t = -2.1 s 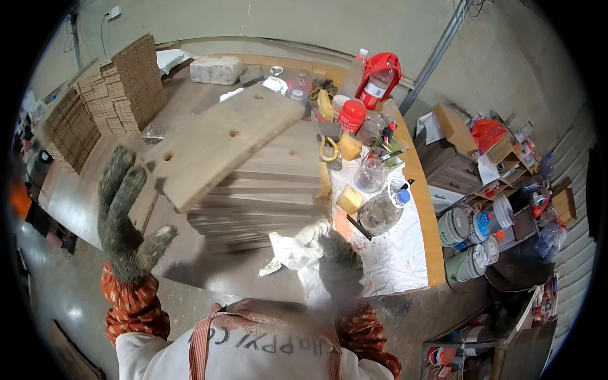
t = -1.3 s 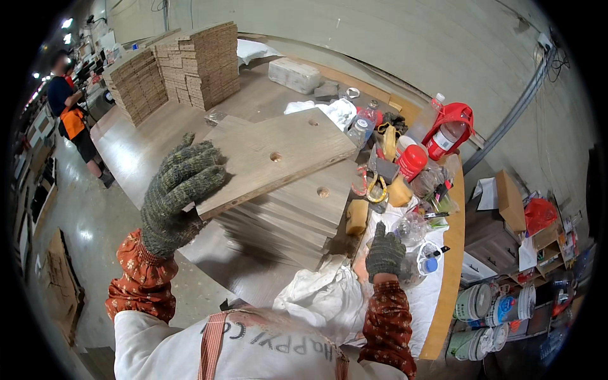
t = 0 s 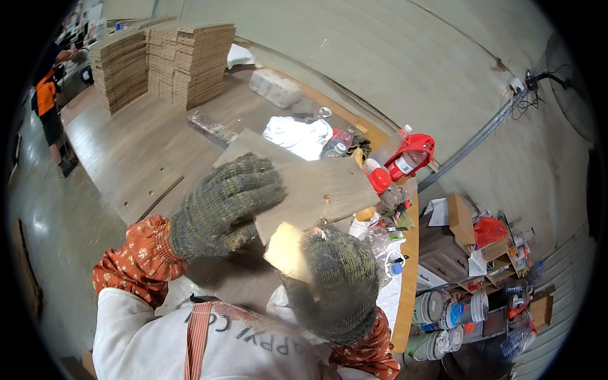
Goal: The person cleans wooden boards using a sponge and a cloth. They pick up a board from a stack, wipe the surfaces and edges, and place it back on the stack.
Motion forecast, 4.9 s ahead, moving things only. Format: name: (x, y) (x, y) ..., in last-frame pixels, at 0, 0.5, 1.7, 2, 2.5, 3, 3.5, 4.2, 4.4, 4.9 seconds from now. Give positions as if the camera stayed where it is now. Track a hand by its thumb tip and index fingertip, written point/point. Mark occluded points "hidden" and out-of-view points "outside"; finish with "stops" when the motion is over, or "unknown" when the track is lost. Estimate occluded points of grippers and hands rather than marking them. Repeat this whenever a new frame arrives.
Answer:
wooden board with drilled holes: (304, 195) (305, 197) (303, 182) (295, 193) (300, 184) (293, 185) (317, 209) (310, 198) (304, 197) (285, 196)
yellow sanding sponge: (290, 252) (350, 226) (383, 217) (363, 236) (383, 213) (361, 244) (347, 254) (407, 196) (392, 201) (347, 180)
left hand: (266, 234)/(279, 190) (258, 235)/(275, 195) (239, 208)/(261, 159) (279, 223)/(309, 162) (261, 216)/(314, 186) (261, 232)/(295, 215) (259, 239)/(282, 219) (251, 255)/(281, 221) (237, 229)/(268, 216) (211, 224)/(244, 205)
right hand: (295, 272)/(305, 239) (346, 243)/(359, 212) (374, 231)/(400, 201) (359, 251)/(373, 216) (376, 223)/(401, 194) (349, 262)/(365, 224) (345, 273)/(350, 234) (390, 204)/(411, 180) (382, 213)/(405, 183) (335, 192)/(349, 147)

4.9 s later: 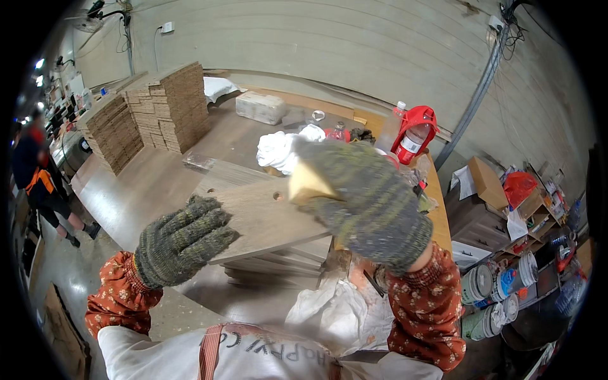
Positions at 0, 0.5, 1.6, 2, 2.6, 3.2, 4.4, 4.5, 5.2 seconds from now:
wooden board with drilled holes: (269, 215) (275, 213) (289, 221) (322, 193) (310, 200) (297, 208) (306, 237) (302, 236) (261, 217)
yellow sanding sponge: (311, 185) (395, 182) (374, 255) (367, 272) stops
stained white cloth: (326, 313) (326, 313) (377, 268) (197, 270) (236, 213) (428, 201) (325, 209) (338, 203) (433, 219)
left hand: (204, 255)/(227, 232) (195, 248)/(215, 220) (250, 245)/(267, 215) (241, 252)/(253, 206) (267, 194)/(267, 154) (235, 275)/(258, 196) (288, 230)/(320, 193) (270, 234)/(305, 196) (229, 276)/(246, 255)
right hand: (307, 201)/(308, 148) (388, 191)/(396, 155) (404, 251)/(414, 216) (228, 272)/(214, 217) (300, 199)/(306, 162) (420, 201)/(432, 181) (360, 196)/(365, 177) (361, 194)/(366, 176) (447, 216)/(444, 200)

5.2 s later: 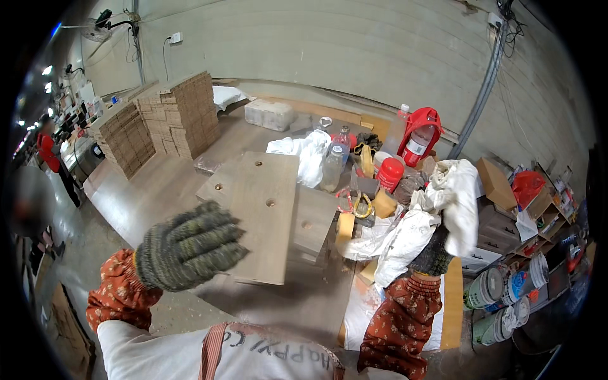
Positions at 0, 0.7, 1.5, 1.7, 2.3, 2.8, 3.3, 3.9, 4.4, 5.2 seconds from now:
wooden board with drilled holes: (259, 215) (252, 225) (259, 223) (261, 210) (278, 218) (279, 215) (291, 213) (290, 209) (281, 208) (240, 204)
yellow sanding sponge: (369, 273) (369, 273) (369, 273) (369, 273) (377, 271) (384, 270) (386, 224) (334, 208) (373, 162) (337, 173)
stained white cloth: (429, 214) (288, 168) (381, 216) (325, 295) (322, 303) stops
left hand: (229, 273)/(245, 251) (210, 264)/(227, 242) (225, 265)/(241, 246) (217, 259)/(230, 234) (232, 256)/(252, 233) (239, 254)/(258, 231) (255, 251)/(278, 230) (253, 253)/(270, 218) (237, 252)/(243, 212) (213, 256)/(218, 233)
right hand: (445, 212)/(441, 197) (323, 158)/(324, 133) (421, 234)/(429, 223) (348, 280)/(360, 277) (360, 278)/(374, 261) (386, 276)/(399, 263) (400, 248)/(420, 214) (338, 230)/(360, 190) (377, 181)/(393, 154) (347, 185)/(368, 151)

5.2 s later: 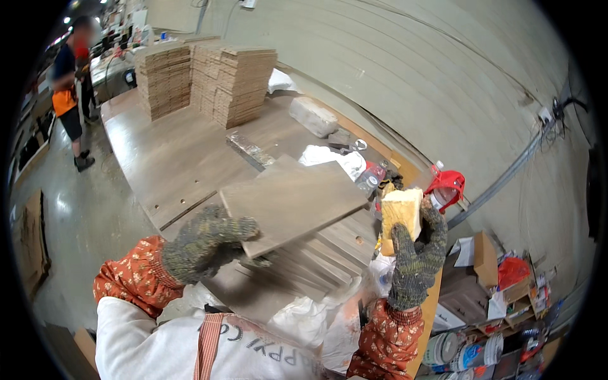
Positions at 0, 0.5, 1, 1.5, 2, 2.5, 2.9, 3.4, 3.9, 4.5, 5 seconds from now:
wooden board with drilled holes: (293, 204) (298, 203) (316, 223) (336, 226) (336, 225) (330, 218) (327, 214) (318, 213) (302, 214) (325, 234) (329, 221)
yellow sanding sponge: (401, 218) (379, 207) (355, 210) (347, 314) (369, 323) (402, 305) (388, 298) (430, 271) (404, 277) (387, 299) (387, 299)
stained white cloth: (306, 318) (306, 318) (306, 318) (306, 318) (306, 318) (306, 318) (306, 318) (306, 318) (306, 318) (312, 309) (383, 285)
left hand: (243, 244)/(257, 223) (285, 240)/(289, 213) (266, 232)/(296, 230) (319, 289)/(334, 272) (306, 298)/(336, 270) (307, 278)/(328, 269) (308, 275)/(326, 264) (307, 252)/(313, 261) (249, 262)/(276, 242) (279, 246)/(338, 194) (308, 256)/(359, 201)
right hand: (395, 227)/(424, 205) (392, 224)/(418, 198) (379, 235)/(413, 202) (345, 340)/(386, 315) (343, 335)/(379, 314) (356, 319)/(384, 294) (349, 315)/(370, 290) (384, 284)/(405, 263) (390, 282)/(406, 269) (303, 321)/(326, 303) (369, 288)/(418, 258)

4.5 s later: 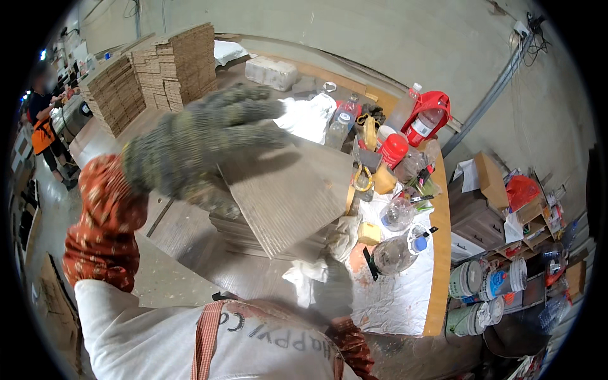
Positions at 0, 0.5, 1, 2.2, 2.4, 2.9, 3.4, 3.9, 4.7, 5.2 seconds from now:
wooden board with drilled holes: (275, 185) (282, 171) (280, 173) (292, 171) (289, 172) (289, 172) (289, 171) (293, 170) (298, 176) (283, 169)
yellow sanding sponge: (370, 234) (370, 234) (370, 234) (377, 218) (389, 180) (370, 200) (396, 186) (391, 178) (391, 200) (402, 194)
stained white cloth: (313, 266) (351, 224) (383, 156) (310, 283) stops
left hand: (233, 214)/(276, 139) (269, 214)/(311, 140) (262, 207)/(304, 147) (272, 209)/(311, 139) (275, 209)/(309, 138) (274, 211)/(308, 141) (274, 210)/(308, 139) (274, 209)/(309, 138) (275, 212)/(316, 147) (247, 220)/(296, 165)
right hand: (310, 281)/(327, 256) (344, 232)/(391, 185) (377, 166)/(399, 147) (367, 224)/(389, 207) (379, 204)/(408, 172) (367, 219)/(375, 182) (400, 198)/(401, 174) (383, 198)/(394, 162) (379, 221)/(410, 184) (388, 212)/(417, 180)

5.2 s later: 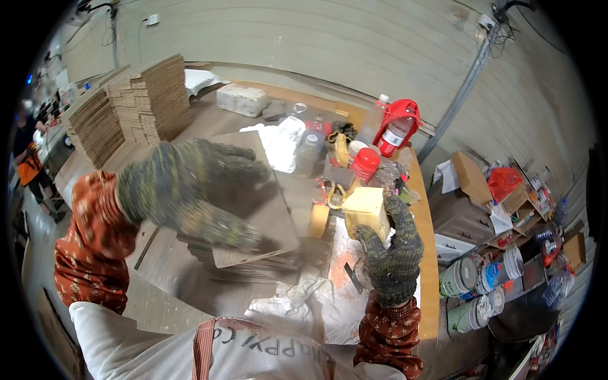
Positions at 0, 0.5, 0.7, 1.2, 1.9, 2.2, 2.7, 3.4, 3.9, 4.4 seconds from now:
wooden board with drilled holes: (247, 199) (259, 181) (241, 186) (247, 185) (248, 187) (248, 186) (253, 199) (252, 214) (251, 207) (228, 202)
yellow sanding sponge: (366, 212) (366, 215) (362, 215) (191, 233) (184, 243) (210, 229) (329, 231) (357, 209) (354, 238) (345, 239)
left hand: (219, 249)/(259, 194) (211, 236)/(240, 196) (214, 180)/(227, 163) (228, 172)/(232, 159) (233, 174)/(237, 161) (229, 174)/(234, 159) (233, 241)/(270, 171) (215, 238)/(279, 192) (240, 277)/(261, 261) (208, 255)/(217, 232)
right hand: (359, 229)/(384, 195) (357, 234)/(383, 201) (354, 234)/(383, 199) (220, 262)/(198, 213) (200, 267)/(180, 229) (230, 259)/(217, 216) (330, 248)/(342, 212) (348, 228)/(367, 192) (348, 244)/(365, 222) (339, 246)/(351, 224)

